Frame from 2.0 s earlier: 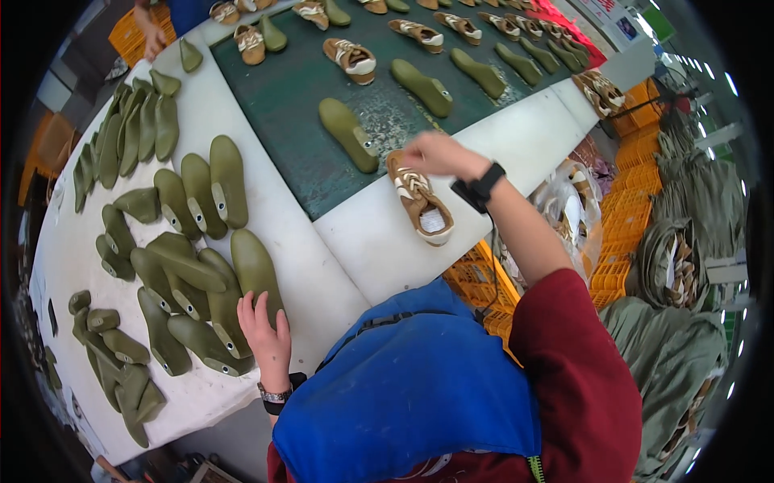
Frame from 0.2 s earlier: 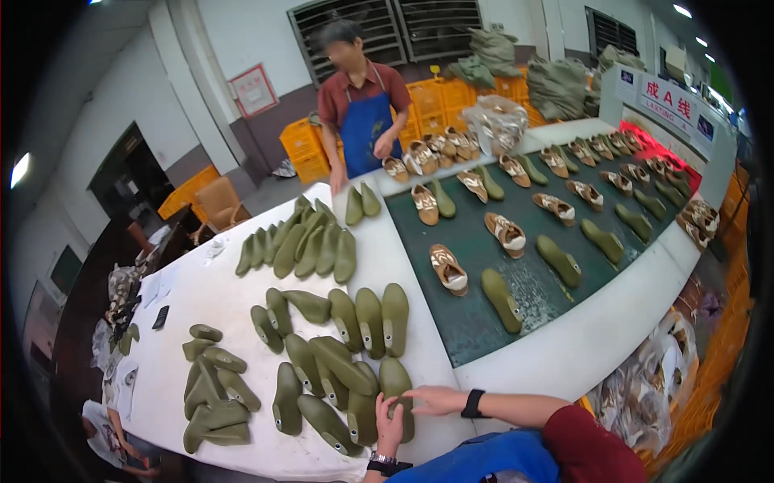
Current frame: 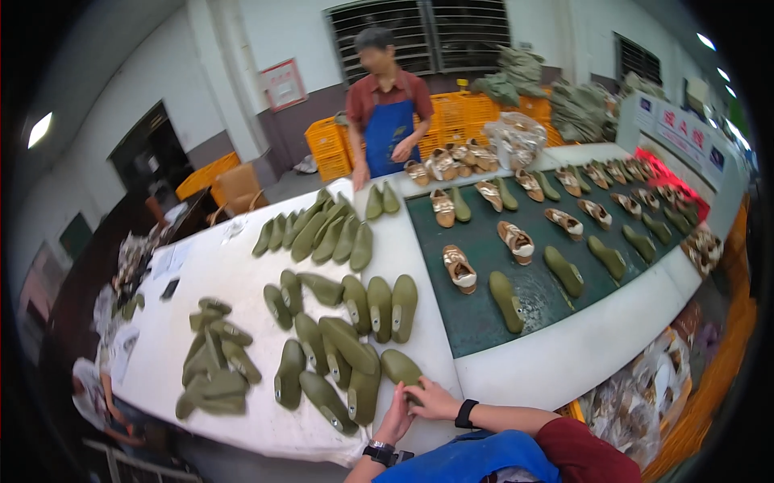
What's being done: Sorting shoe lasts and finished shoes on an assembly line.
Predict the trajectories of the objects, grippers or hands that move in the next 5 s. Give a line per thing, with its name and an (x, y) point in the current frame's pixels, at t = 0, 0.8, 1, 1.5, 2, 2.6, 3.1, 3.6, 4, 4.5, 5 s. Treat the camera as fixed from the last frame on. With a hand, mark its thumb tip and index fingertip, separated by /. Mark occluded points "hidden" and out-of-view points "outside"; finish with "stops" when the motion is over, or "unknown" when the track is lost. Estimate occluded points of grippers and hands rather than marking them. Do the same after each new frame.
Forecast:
green shoe last: (404, 372) (424, 376) (428, 377) (428, 376) (429, 375) (420, 380) stops
green shoe last: hidden (224, 375) (224, 375) (224, 375) (224, 375) (224, 375) (230, 376) (227, 384) (228, 385) (219, 345) (229, 361)
green shoe last: hidden (221, 396) (221, 396) (221, 396) (221, 396) (221, 396) (221, 396) (231, 403) (222, 379) (224, 361) (227, 378)
left hand: (401, 391)/(407, 383) (349, 398)/(334, 388) (347, 388)/(330, 382) (367, 426)/(346, 418) outside (215, 435)/(215, 431) (235, 414)/(239, 412) (232, 389)/(244, 389) (219, 377)/(231, 380) (209, 356)/(225, 358) (203, 365)/(224, 369)
right hand: (413, 408)/(407, 388) (424, 383)/(419, 369) (430, 382)/(424, 369) (430, 381)/(424, 376) (434, 374)/(429, 371) (303, 307)/(294, 288) (238, 372)/(236, 360) (232, 381)/(239, 382) (232, 392)/(238, 387) (223, 345)/(231, 345) (235, 368)/(236, 370)

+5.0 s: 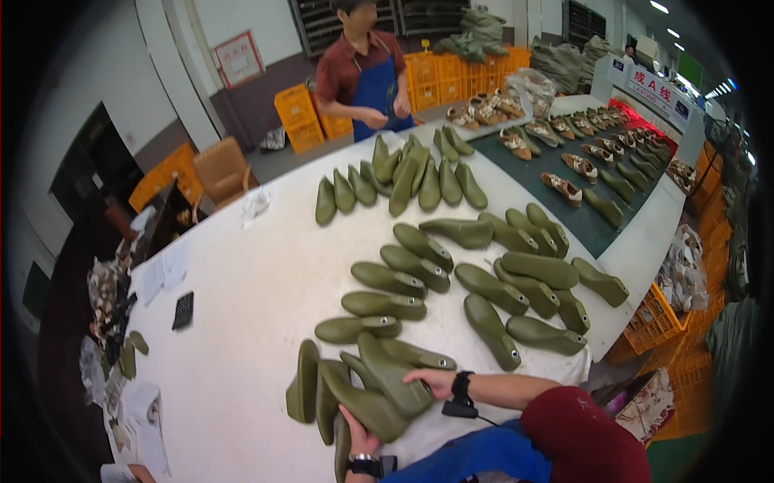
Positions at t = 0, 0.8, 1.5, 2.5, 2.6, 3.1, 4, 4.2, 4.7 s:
green shoe last: (393, 376) (439, 235) (441, 194) stops
green shoe last: (365, 405) (393, 239) (384, 218) stops
bunch of green shoe lasts: (388, 280) (388, 280) (388, 280) (377, 285) (379, 281) (386, 283) (442, 288) (479, 292) (440, 305)
left hand: (339, 407)/(363, 395) (379, 214)/(401, 221) (339, 302)/(336, 297) (358, 315)/(332, 324) (359, 313)/(333, 316) (338, 289)/(359, 287) (412, 289)/(431, 298) (447, 285)/(467, 291) (432, 344)/(421, 332)
right hand: (403, 379)/(392, 383) (449, 229)/(430, 235) (460, 238)/(467, 240) (410, 249)/(413, 244) (410, 246)/(412, 245) (410, 251)/(403, 268) (464, 256)/(450, 274) (494, 256)/(488, 264) (467, 260)/(460, 247)

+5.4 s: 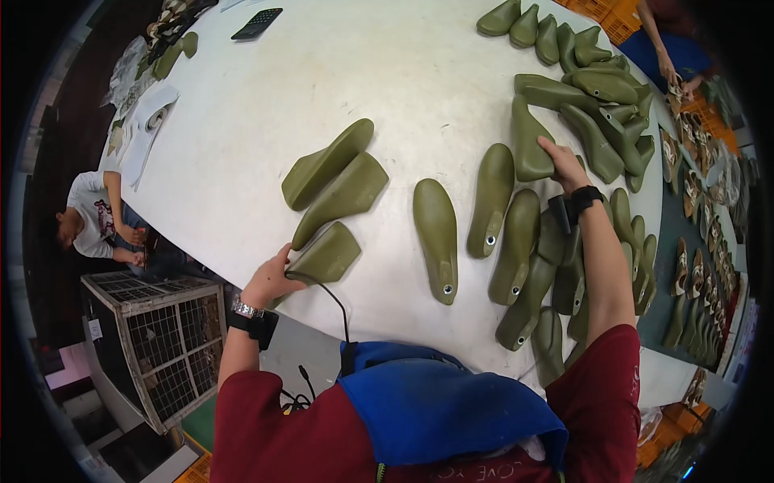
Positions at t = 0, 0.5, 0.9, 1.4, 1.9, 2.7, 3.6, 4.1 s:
green shoe last: hidden (638, 276) (622, 294) (621, 301) stops
green shoe last: (324, 256) (322, 249) (333, 259) (525, 288) (498, 268) stops
green shoe last: (324, 164) (324, 164) (324, 164) (324, 164) (348, 145) hidden (556, 437) (592, 367)
green shoe last: (345, 197) (345, 197) (345, 197) (345, 197) (345, 197) hidden outside (566, 467)
left hand: (304, 285)/(293, 247) (314, 255)/(305, 228) (330, 262)/(331, 226) (482, 315)/(514, 290) (325, 174)/(320, 133) (319, 210)/(320, 186) (563, 441)/(556, 437) (591, 383)/(589, 359)
right hand: (543, 144)/(545, 155) (636, 291)/(635, 294) (603, 332)/(620, 324) (528, 308)/(539, 284) (403, 269)/(400, 245) (340, 278)/(344, 257) outside/(498, 481) (566, 472)/(564, 460)

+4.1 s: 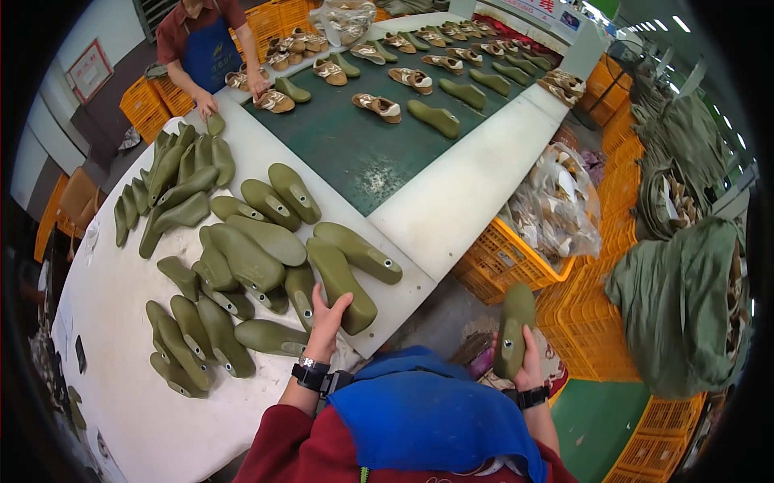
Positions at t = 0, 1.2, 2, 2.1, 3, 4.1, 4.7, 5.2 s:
green shoe last: (514, 330) (375, 137) (414, 137) stops
tan and white sneaker: hidden hidden hidden hidden (553, 190) (498, 156) (435, 157) (428, 151)
left hand: (348, 295)/(335, 286) (369, 306)/(325, 286) (461, 244)/(465, 212) (473, 242)/(477, 210) (512, 201)/(515, 180) (521, 128)/(532, 143) (461, 149)/(450, 123) (443, 143)/(441, 126)
right hand: (528, 327)/(504, 328) (382, 154)/(371, 149) (579, 224)/(583, 223) (556, 238)/(559, 239) (571, 206)/(578, 203) (544, 163)/(546, 140) (481, 146)/(474, 129) (473, 142)/(473, 124)

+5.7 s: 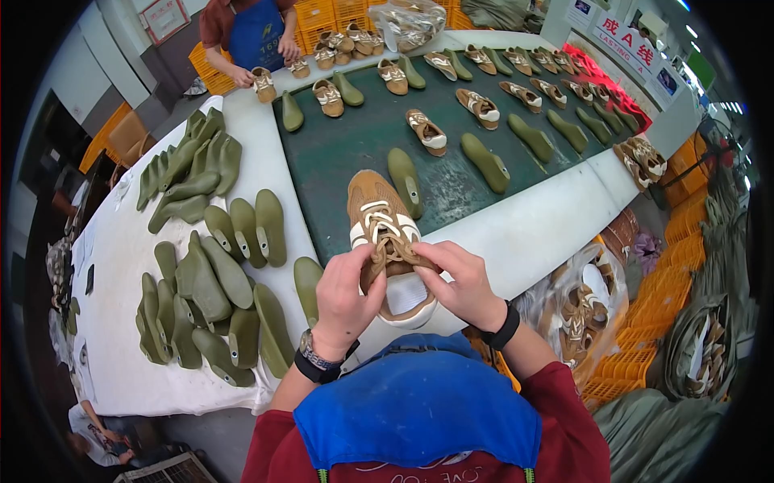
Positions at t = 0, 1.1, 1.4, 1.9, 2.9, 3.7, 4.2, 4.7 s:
green shoe last: (308, 287) (319, 302) (321, 309) (320, 305) (326, 311) (337, 243) (346, 210) (360, 209)
green shoe last: (405, 182) (401, 157) (429, 175) stops
tan and white sneaker: (389, 246) (376, 145) stops
left hand: (376, 270)/(369, 248) (338, 331)/(312, 301) (332, 331)/(312, 301) (332, 321)/(315, 294) (347, 341)/(333, 313) (348, 273)/(340, 250) (358, 236)/(352, 213) (388, 271)/(380, 250)
right hand: (418, 270)/(417, 246) (398, 191)/(396, 180) (433, 327)/(427, 321) (459, 355)/(456, 347) (514, 362)/(509, 354) (520, 364)/(516, 356) (509, 344)/(507, 335) (577, 348)/(582, 345)

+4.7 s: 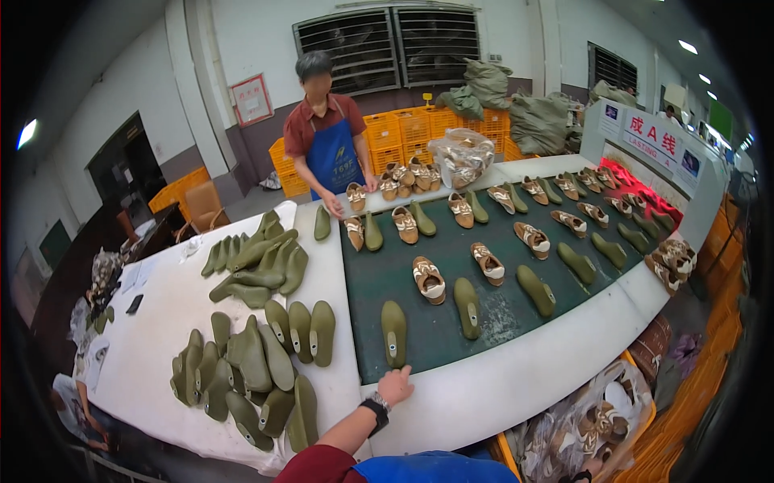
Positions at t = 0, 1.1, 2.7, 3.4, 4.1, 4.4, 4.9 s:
tan and white sneaker: hidden (456, 424) (346, 377) (359, 397) (349, 397) stops
left hand: (414, 388)/(409, 369) (427, 434)/(435, 406) (349, 375)/(348, 369) (349, 395)/(345, 386) (345, 396)/(340, 388) (344, 395)/(336, 384) (346, 389)/(333, 375)
right hand: (595, 456)/(601, 453) (474, 416)/(474, 386) (362, 375)/(362, 356) (364, 394)/(355, 386) (354, 405)/(350, 387) (359, 398)/(349, 387) (357, 394)/(353, 384)

